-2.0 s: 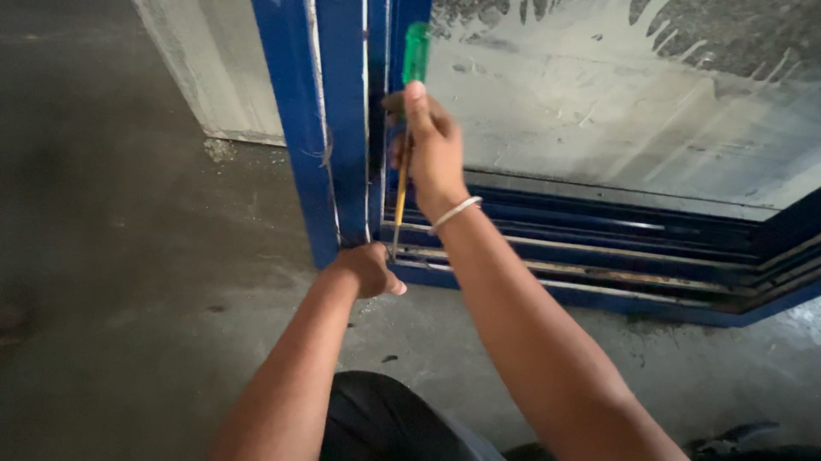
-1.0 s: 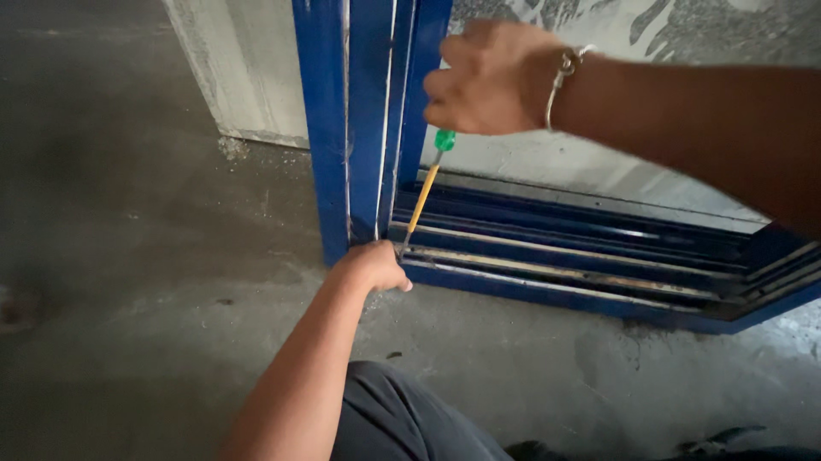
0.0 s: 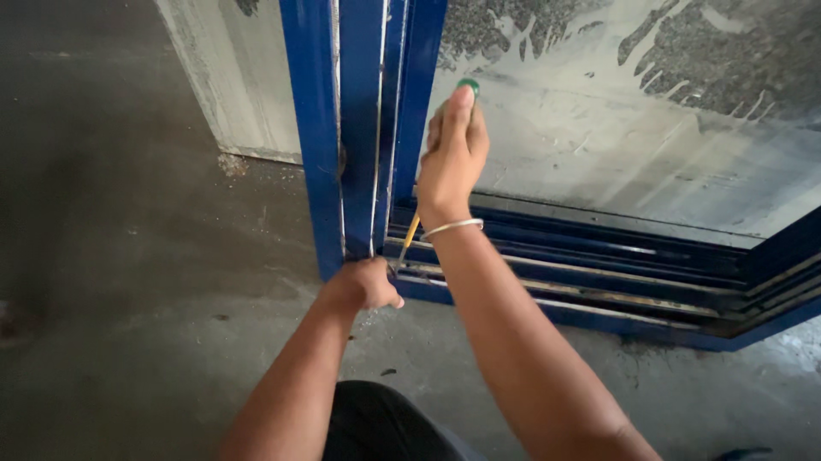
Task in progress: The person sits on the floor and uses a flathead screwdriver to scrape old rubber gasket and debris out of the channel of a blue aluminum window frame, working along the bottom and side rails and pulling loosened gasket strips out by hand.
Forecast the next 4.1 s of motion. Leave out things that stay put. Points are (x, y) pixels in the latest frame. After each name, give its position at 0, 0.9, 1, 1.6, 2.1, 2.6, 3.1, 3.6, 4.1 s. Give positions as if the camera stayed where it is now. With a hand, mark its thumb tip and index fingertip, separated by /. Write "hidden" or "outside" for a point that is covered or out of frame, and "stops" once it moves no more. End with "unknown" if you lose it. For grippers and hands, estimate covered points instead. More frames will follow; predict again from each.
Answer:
green-handled screwdriver with yellow shaft: (432, 179) (419, 175) (423, 176) (419, 164) (420, 162) (427, 163) (472, 177) (445, 168) (794, 287)
blue aluminum window frame: (316, 105) (313, 104) (314, 105) (314, 99) (312, 102) (307, 106) (302, 102) (283, 101) (293, 151)
left hand: (400, 306)/(383, 273) (400, 305)/(385, 272) (400, 306)/(382, 273) (399, 302)/(381, 273) (399, 298)/(385, 272) (405, 283)/(382, 270) (408, 269)/(391, 274) (405, 278)/(384, 278) (405, 283)/(389, 277)
right hand: (464, 77)/(435, 119) (445, 82)/(416, 118) (459, 86)/(421, 126) (463, 73)/(413, 107) (454, 89)/(412, 107) (425, 98)/(418, 115) (505, 124)/(465, 117) (455, 117)/(446, 101) outside

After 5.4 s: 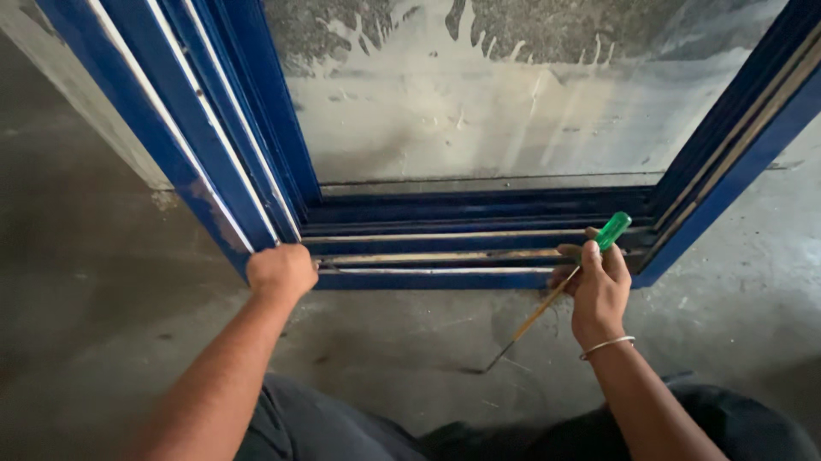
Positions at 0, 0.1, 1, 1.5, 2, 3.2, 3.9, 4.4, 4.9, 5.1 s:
green-handled screwdriver with yellow shaft: (558, 291) (556, 293) (665, 280) (503, 193) (428, 173) (753, 182) hidden hidden (794, 139) (696, 219)
blue aluminum window frame: (135, 102) (137, 99) (155, 124) (128, 72) (121, 83) (138, 114) (147, 170) (327, 292) (333, 284) (344, 282)
left hand: (314, 264)/(299, 267) (310, 266)/(304, 267) (228, 218)/(168, 207) (234, 204)/(203, 187) (232, 205)/(193, 183) (153, 68)/(125, 83) (261, 174)/(260, 176) (439, 267)/(439, 282) (421, 261)/(420, 270) (425, 265)/(421, 274)
right hand: (592, 243)/(587, 231) (590, 244)/(585, 232) (700, 196)/(689, 194) (560, 147)/(518, 158) (475, 139)/(459, 152) (734, 109)/(795, 94) outside unknown

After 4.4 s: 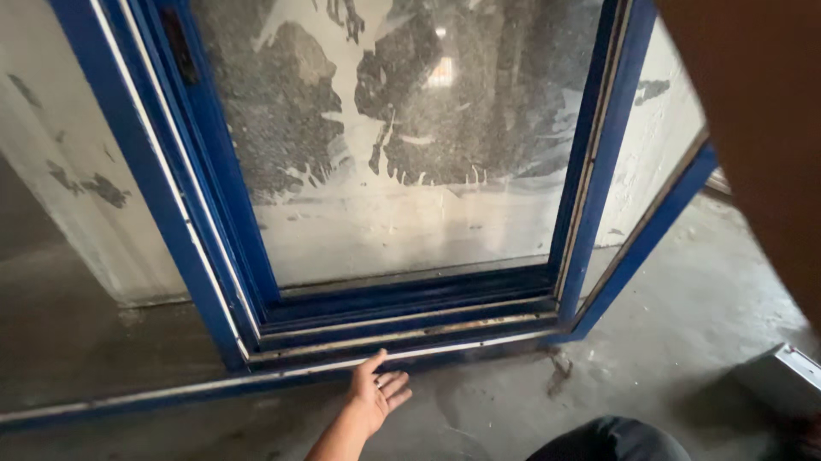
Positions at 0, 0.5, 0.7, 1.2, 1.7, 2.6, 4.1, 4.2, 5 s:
green-handled screwdriver with yellow shaft: hidden (548, 212) (543, 270) (531, 261) (511, 261) (473, 248) (483, 250) (483, 248) (491, 252)
blue aluminum window frame: (289, 378) (295, 374) (306, 371) (349, 352) (350, 357) (337, 362) stops
left hand: (386, 341)/(391, 361) (372, 340)/(375, 354) (377, 345)/(377, 358) (421, 347)/(416, 332) (419, 349)/(416, 339) stops

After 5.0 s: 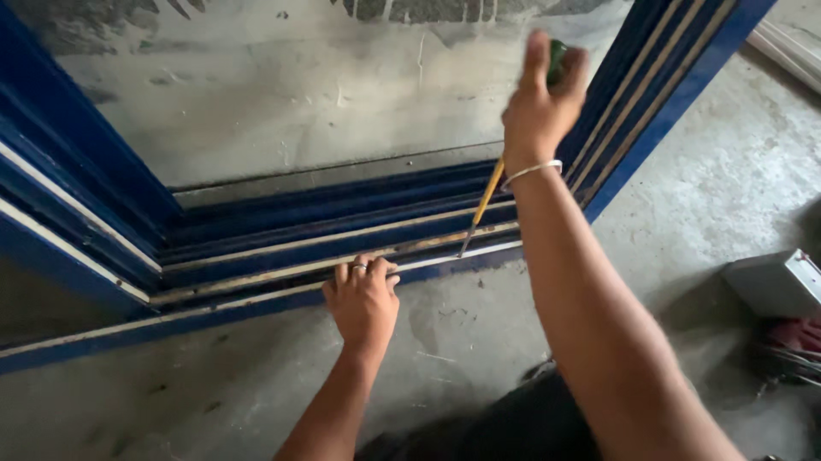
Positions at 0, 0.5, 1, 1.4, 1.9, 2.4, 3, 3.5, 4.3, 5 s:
green-handled screwdriver with yellow shaft: (508, 151) (510, 146) (491, 150) (475, 156) (492, 150) (503, 149) (506, 152) (503, 148) (493, 147) (501, 140)
left hand: (393, 276)/(388, 268) (393, 275)/(388, 267) (392, 273)/(388, 267) (392, 276)/(388, 268) (392, 278)/(388, 269) (391, 276)/(388, 271) (404, 279)/(417, 263) (430, 275)/(441, 262) stops
right hand: (545, 32)/(542, 60) (578, 38)/(538, 68) (548, 46)/(497, 83) (512, 67)/(470, 105) (529, 65)/(495, 75) (518, 73)/(502, 99) (543, 83)/(509, 118) (516, 86)/(496, 99) (506, 83)/(481, 98) (532, 16)/(516, 46)

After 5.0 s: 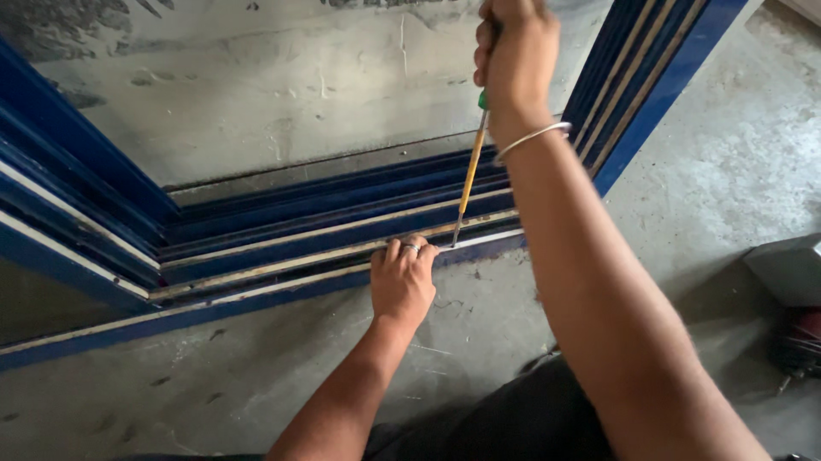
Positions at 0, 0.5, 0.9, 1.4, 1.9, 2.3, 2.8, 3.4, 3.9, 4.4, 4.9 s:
green-handled screwdriver with yellow shaft: (484, 122) (492, 122) (493, 116) (466, 117) (499, 126) (474, 126) (477, 125) (469, 122) (473, 135) (458, 133) (482, 116)
right hand: outside/(494, 20) outside/(506, 34) outside/(503, 14) outside/(454, 28) outside/(517, 41) (465, 10)/(467, 35) outside/(485, 32) outside/(470, 35) outside/(491, 57) outside/(446, 56) outside/(497, 23)

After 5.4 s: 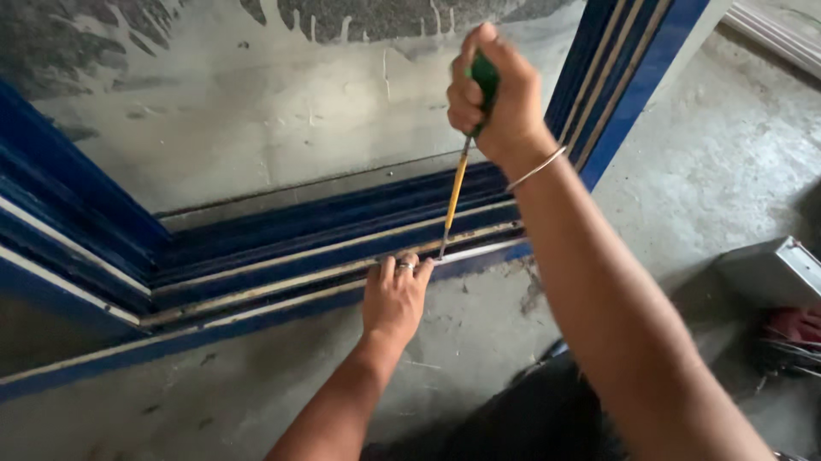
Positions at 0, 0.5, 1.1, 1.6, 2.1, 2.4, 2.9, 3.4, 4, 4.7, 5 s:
green-handled screwdriver with yellow shaft: (467, 143) (435, 146) (449, 151) (465, 146) (465, 146) (472, 138) (454, 145) (466, 147) (449, 153) (466, 147) (471, 149)
right hand: (489, 25)/(477, 67) (439, 39)/(426, 63) (465, 44)/(445, 78) (476, 17)/(456, 34) (497, 27)/(468, 84) (499, 22)/(479, 48) (457, 32)/(447, 66) (480, 20)/(467, 67) (456, 40)/(446, 79) (472, 30)/(472, 75) (492, 33)/(481, 68)

